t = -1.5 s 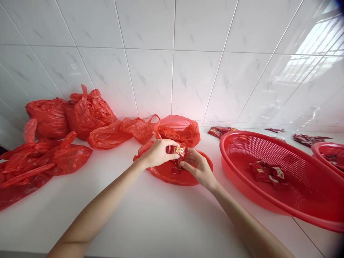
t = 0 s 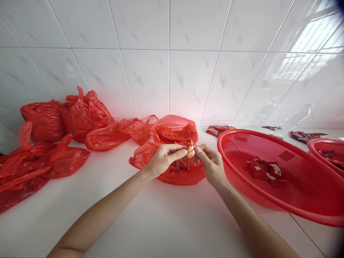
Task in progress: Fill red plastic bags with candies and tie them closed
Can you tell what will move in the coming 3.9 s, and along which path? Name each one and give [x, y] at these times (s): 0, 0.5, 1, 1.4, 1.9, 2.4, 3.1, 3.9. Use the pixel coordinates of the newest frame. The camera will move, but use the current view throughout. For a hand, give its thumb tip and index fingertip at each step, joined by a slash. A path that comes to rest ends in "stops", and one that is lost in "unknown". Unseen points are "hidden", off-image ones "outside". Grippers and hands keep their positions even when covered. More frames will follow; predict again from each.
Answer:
red and gold wrapped candy: [191, 151] [190, 154] [188, 158] [186, 149] [185, 150] hidden hidden hidden
left hand: [189, 151]/[196, 150] [190, 153]/[197, 160] [189, 157]/[181, 167] [187, 150]/[186, 160] [188, 152]/[188, 157] [163, 155]/[163, 159] [171, 168]/[177, 163] [192, 169]/[195, 158]
right hand: [197, 149]/[195, 157] [195, 150]/[197, 160] [191, 153]/[194, 163] [189, 156]/[190, 161] [186, 158]/[188, 163] [195, 154]/[196, 154] [204, 166]/[200, 172] [196, 154]/[196, 151]

